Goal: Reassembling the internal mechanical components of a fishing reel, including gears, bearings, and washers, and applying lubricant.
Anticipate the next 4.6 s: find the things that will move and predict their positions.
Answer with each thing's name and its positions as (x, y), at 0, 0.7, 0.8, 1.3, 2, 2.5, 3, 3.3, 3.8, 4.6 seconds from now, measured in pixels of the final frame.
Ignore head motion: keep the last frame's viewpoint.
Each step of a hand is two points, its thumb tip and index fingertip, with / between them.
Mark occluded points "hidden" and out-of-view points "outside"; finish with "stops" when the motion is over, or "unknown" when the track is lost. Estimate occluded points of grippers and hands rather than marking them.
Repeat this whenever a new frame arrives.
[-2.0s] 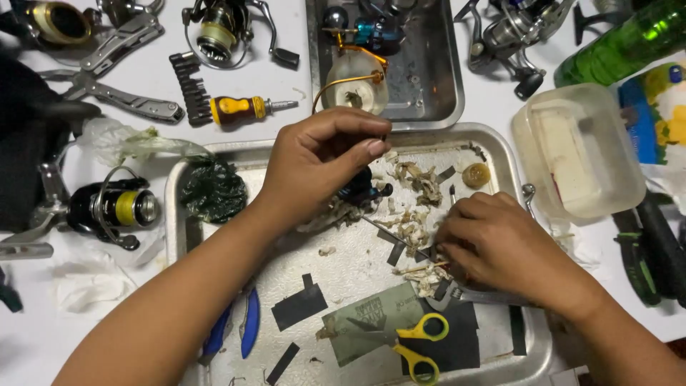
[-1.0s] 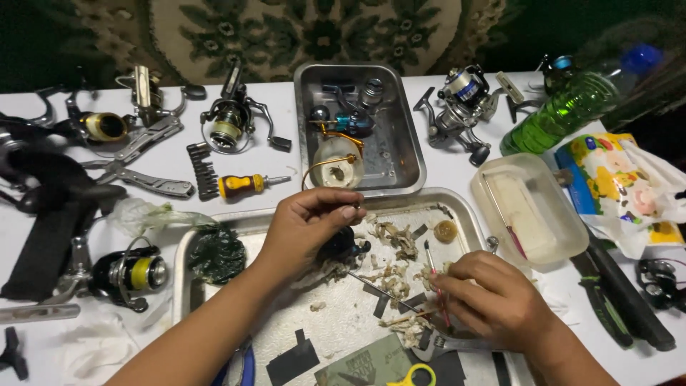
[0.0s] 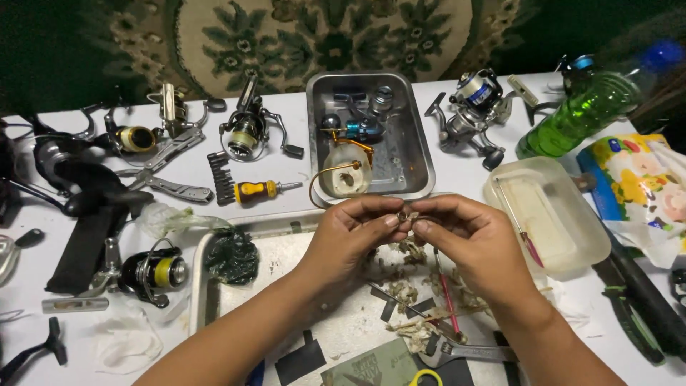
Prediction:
small metal bearing: (406, 217) (401, 226) (402, 226) (393, 223) (399, 227) (401, 227) (399, 229) (398, 230) (400, 225) (399, 232)
left hand: (396, 225)/(400, 205) (398, 234)/(401, 220) (397, 236)/(401, 220) (389, 227)/(394, 217) (390, 230)/(393, 216) (393, 231)/(396, 216) (392, 234)/(396, 213) (388, 234)/(391, 211) (391, 233)/(393, 209) (393, 235)/(397, 214)
right hand: (416, 225)/(412, 206) (406, 227)/(404, 216) (410, 224)/(406, 215) (414, 243)/(415, 237) (407, 238)/(408, 232) (408, 235)/(409, 224) (406, 235)/(406, 229) (402, 236)/(401, 230) (401, 229)/(400, 225) (405, 234)/(402, 230)

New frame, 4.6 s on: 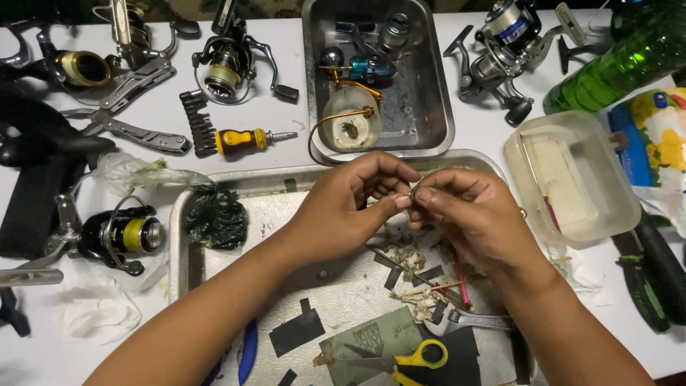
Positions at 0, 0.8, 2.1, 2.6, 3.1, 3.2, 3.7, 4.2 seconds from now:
small metal bearing: (414, 194) (411, 195) (403, 185) (407, 187) (418, 211) (419, 211) (412, 194) (379, 160)
left hand: (409, 200)/(414, 173) (404, 203)/(415, 165) (394, 188)/(403, 177) (401, 194)/(403, 190) (351, 137)/(352, 176) (356, 146)/(328, 76) (409, 211)/(414, 193) (375, 172)/(378, 162)
right hand: (419, 197)/(415, 192) (416, 199)/(412, 195) (413, 213)/(410, 186) (405, 204)/(408, 175) (414, 228)/(424, 206) (414, 228)/(425, 208) (413, 210)/(408, 189) (467, 168)/(449, 179)

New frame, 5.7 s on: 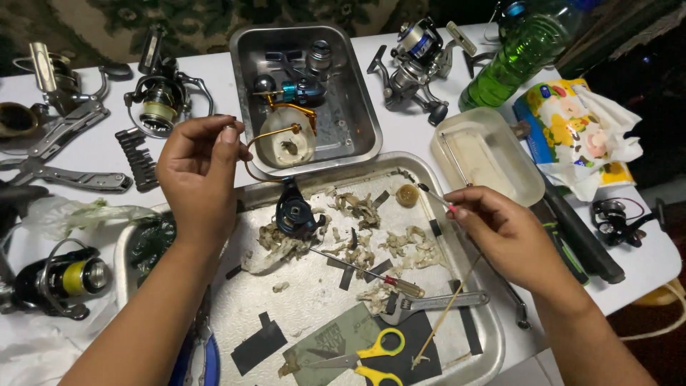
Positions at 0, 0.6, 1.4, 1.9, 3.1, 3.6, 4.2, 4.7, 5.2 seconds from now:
pink-handled brush: (452, 210) (495, 236) (517, 245) (503, 224) (473, 213) (481, 196) (475, 145) (469, 148) (436, 162)
left hand: (231, 132)/(228, 124) (248, 174)/(265, 177) (434, 235)/(428, 235) (425, 217)/(427, 218) unknown
right hand: (455, 212)/(444, 203) (495, 242)/(487, 234) (510, 248)/(503, 240) (496, 231)/(491, 226) (485, 223)/(471, 223) (476, 218)/(475, 191) (465, 150)/(464, 144) (459, 156)/(461, 149) (429, 174)/(425, 164)

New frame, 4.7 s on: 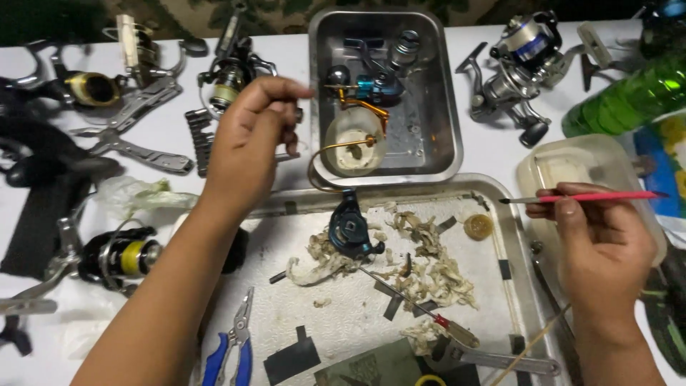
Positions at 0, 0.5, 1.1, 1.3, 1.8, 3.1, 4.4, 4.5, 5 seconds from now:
pink-handled brush: (584, 197) (531, 207) (538, 208) (553, 204) (547, 198) (467, 95) (469, 123) (476, 114) (463, 102)
left hand: (279, 111)/(303, 104) (342, 149)/(342, 139) (344, 152)/(341, 146) (344, 155)/(342, 147) (345, 159)/(344, 151) (352, 170)/(353, 163) stops
right hand: (562, 198)/(565, 188) (517, 213)/(512, 199) (520, 214)/(516, 202) (534, 209)/(532, 197) (537, 203)/(534, 191) (438, 110)/(444, 102) (442, 134)/(444, 124) (451, 124)/(453, 113) (438, 112)/(439, 105)

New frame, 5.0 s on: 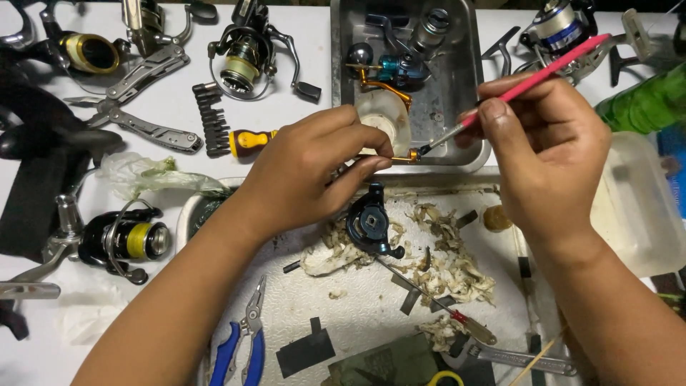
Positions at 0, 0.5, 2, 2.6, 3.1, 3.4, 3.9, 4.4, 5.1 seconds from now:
pink-handled brush: (514, 92) (509, 101) (524, 101) (517, 111) (516, 118) (556, 112) (542, 128) (596, 187) (549, 200)
dark blue reel rotor with gold bail wire: (368, 222) (369, 221) (370, 223) (371, 223) (372, 223) (373, 228) (375, 226) (381, 230) (385, 237)
left hand: (384, 162)/(384, 155) (384, 161)/(384, 154) (383, 162)/(381, 151) (380, 160)/(380, 150) (381, 160)/(380, 149) (371, 148)/(378, 144) (365, 140)/(370, 139) (362, 134)/(366, 140) (363, 136)/(364, 142)
right hand: (486, 101)/(484, 94) (483, 111)/(480, 105) (496, 108)/(494, 100) (485, 121)/(487, 110) (482, 125)/(484, 115) (525, 117)/(520, 109) (509, 130)/(509, 114) (568, 194)/(571, 178) (533, 207)/(531, 199)

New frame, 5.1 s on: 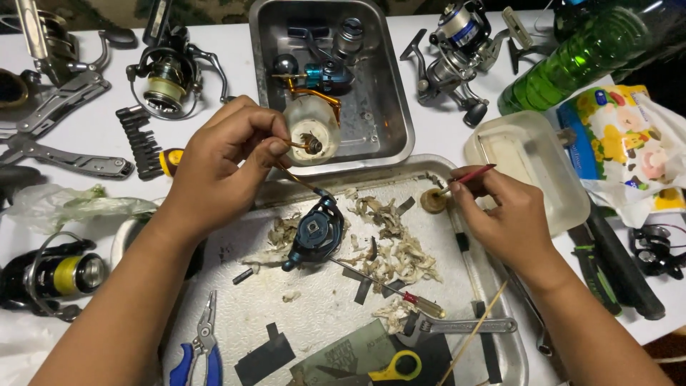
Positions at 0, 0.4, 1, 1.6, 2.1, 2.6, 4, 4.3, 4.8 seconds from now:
pink-handled brush: (468, 178) (481, 174) (478, 144) (439, 142) (439, 145) (432, 159) (431, 146) (431, 141) (492, 118)
left hand: (281, 138)/(286, 144) (286, 140)/(291, 147) (294, 149)/(304, 150) (298, 151)/(306, 153) (296, 150)/(306, 151) (294, 148)/(303, 148) (305, 158)/(312, 156) stops
right hand: (457, 186)/(455, 179) (470, 181)/(472, 169) (445, 150)/(447, 129) (411, 150)/(411, 131) (409, 156)/(410, 133) (408, 167)/(408, 153) (400, 150)/(404, 136) (399, 144)/(402, 132) (469, 121)/(471, 109)

